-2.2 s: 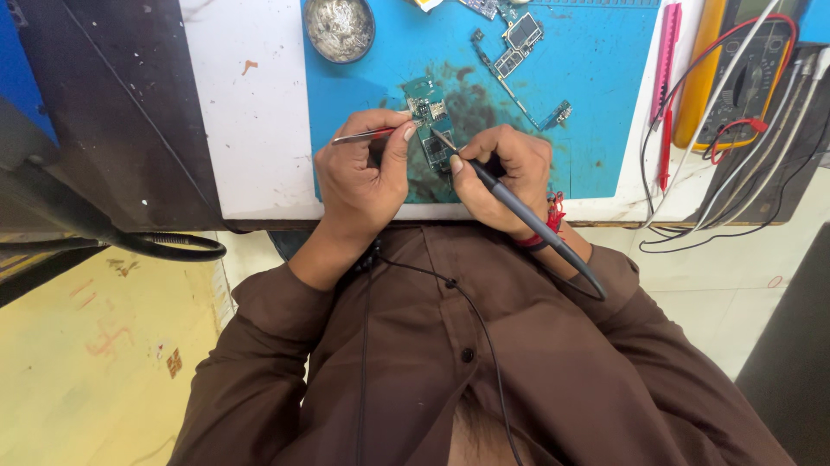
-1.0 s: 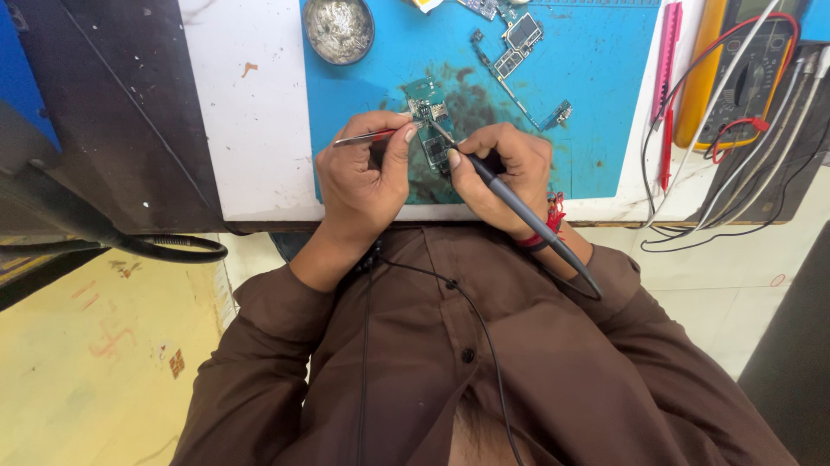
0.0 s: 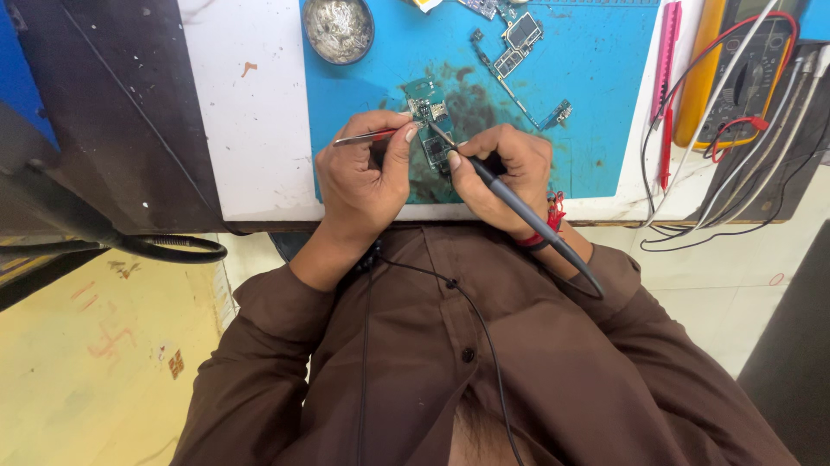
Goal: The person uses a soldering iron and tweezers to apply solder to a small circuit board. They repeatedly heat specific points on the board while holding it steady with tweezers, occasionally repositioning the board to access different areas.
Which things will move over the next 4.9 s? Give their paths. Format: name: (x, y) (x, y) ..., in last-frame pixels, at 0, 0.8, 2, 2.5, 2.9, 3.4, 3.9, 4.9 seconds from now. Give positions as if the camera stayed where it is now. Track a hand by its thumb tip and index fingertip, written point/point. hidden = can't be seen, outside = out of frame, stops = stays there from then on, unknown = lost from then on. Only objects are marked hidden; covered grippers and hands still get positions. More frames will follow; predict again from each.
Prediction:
grey soldering iron: (504, 193) (504, 192) (504, 191) (507, 192) (483, 175) (493, 169) (501, 156) (522, 150)
red-tipped metal tweezers: (373, 135) (373, 135) (374, 134) (376, 134) (361, 137) (361, 138) (353, 150) (360, 134)
small green circuit board: (431, 124) (431, 124) (431, 124) (431, 124) (431, 124) (434, 139) (432, 151) (441, 120)
left hand: (410, 126)/(402, 117) (411, 126)/(401, 118) (410, 125)/(401, 118) (410, 126)/(400, 119) (398, 129)/(383, 117) (397, 132)/(388, 118) (383, 142)/(370, 118) (397, 128)/(390, 109)
right hand: (456, 153)/(469, 151) (455, 150)/(469, 148) (453, 150)/(467, 148) (459, 151)/(473, 147) (433, 167)/(469, 112) (463, 151)/(453, 119) (471, 134)/(468, 105) (476, 135)/(499, 81)

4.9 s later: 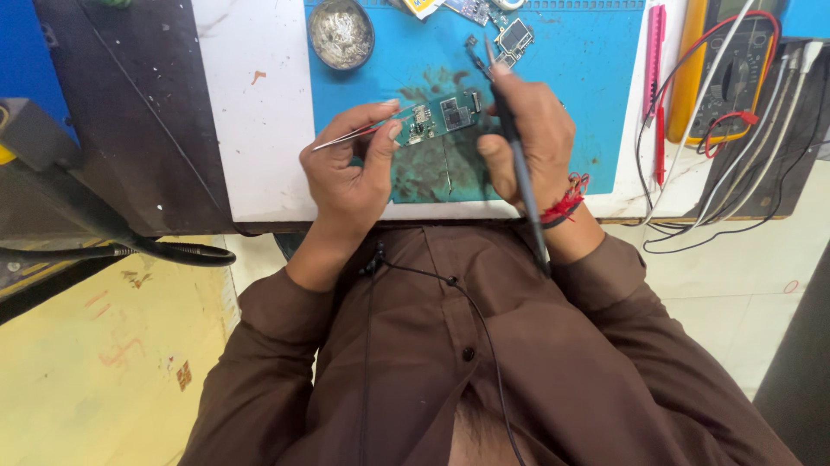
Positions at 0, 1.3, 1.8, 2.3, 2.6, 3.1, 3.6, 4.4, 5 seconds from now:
grey soldering iron: (516, 145) (498, 188) stops
red-tipped metal tweezers: (361, 132) (380, 134) (380, 132) (381, 132) (380, 132) (381, 132) (381, 131) (297, 54) (282, 51)
left hand: (396, 125)/(389, 108) (413, 125)/(406, 114) (413, 125)/(405, 113) (413, 125)/(406, 114) (413, 125)/(406, 114) (414, 125)/(407, 113) (414, 124)/(405, 115) (332, 37)/(322, 26) (317, 28)/(310, 25)
right hand: (472, 132)/(492, 78) (456, 152)/(467, 145) (456, 153)/(468, 146) (457, 153)/(468, 147) (457, 155)/(469, 148) (456, 155)/(468, 150) (458, 154)/(469, 149) (455, 150)/(468, 141) (456, 151)/(467, 141)

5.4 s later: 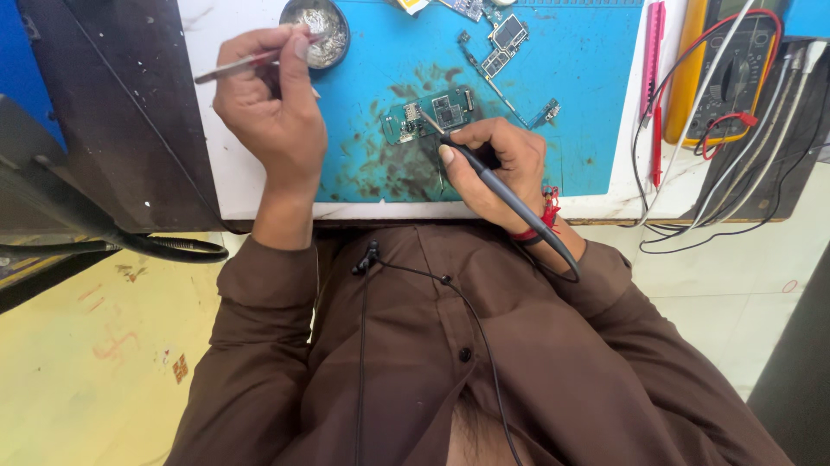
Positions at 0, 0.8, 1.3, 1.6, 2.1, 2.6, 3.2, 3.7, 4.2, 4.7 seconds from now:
red-tipped metal tweezers: (254, 61) (373, 121) (371, 118) stops
left hand: (300, 40)/(293, 35) (406, 113)/(396, 106) stops

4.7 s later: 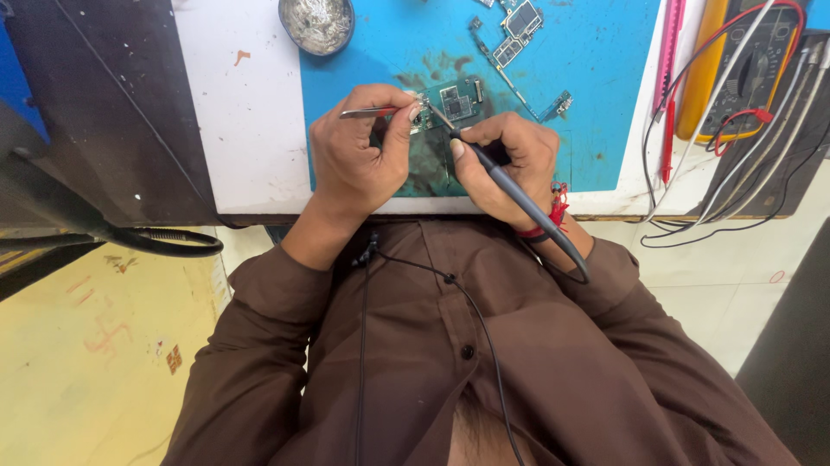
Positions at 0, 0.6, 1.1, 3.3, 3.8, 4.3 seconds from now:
grey soldering iron: (502, 177) (503, 178) (629, 147) hidden hidden (535, 27)
left hand: (415, 103)/(404, 100) (415, 103)/(404, 101) (413, 100)/(404, 99) (401, 137)/(398, 113) (413, 126)/(401, 110) (407, 108)/(397, 100)
right hand: (460, 141)/(472, 137) (462, 142)/(474, 138) (591, 90)/(604, 92) unknown

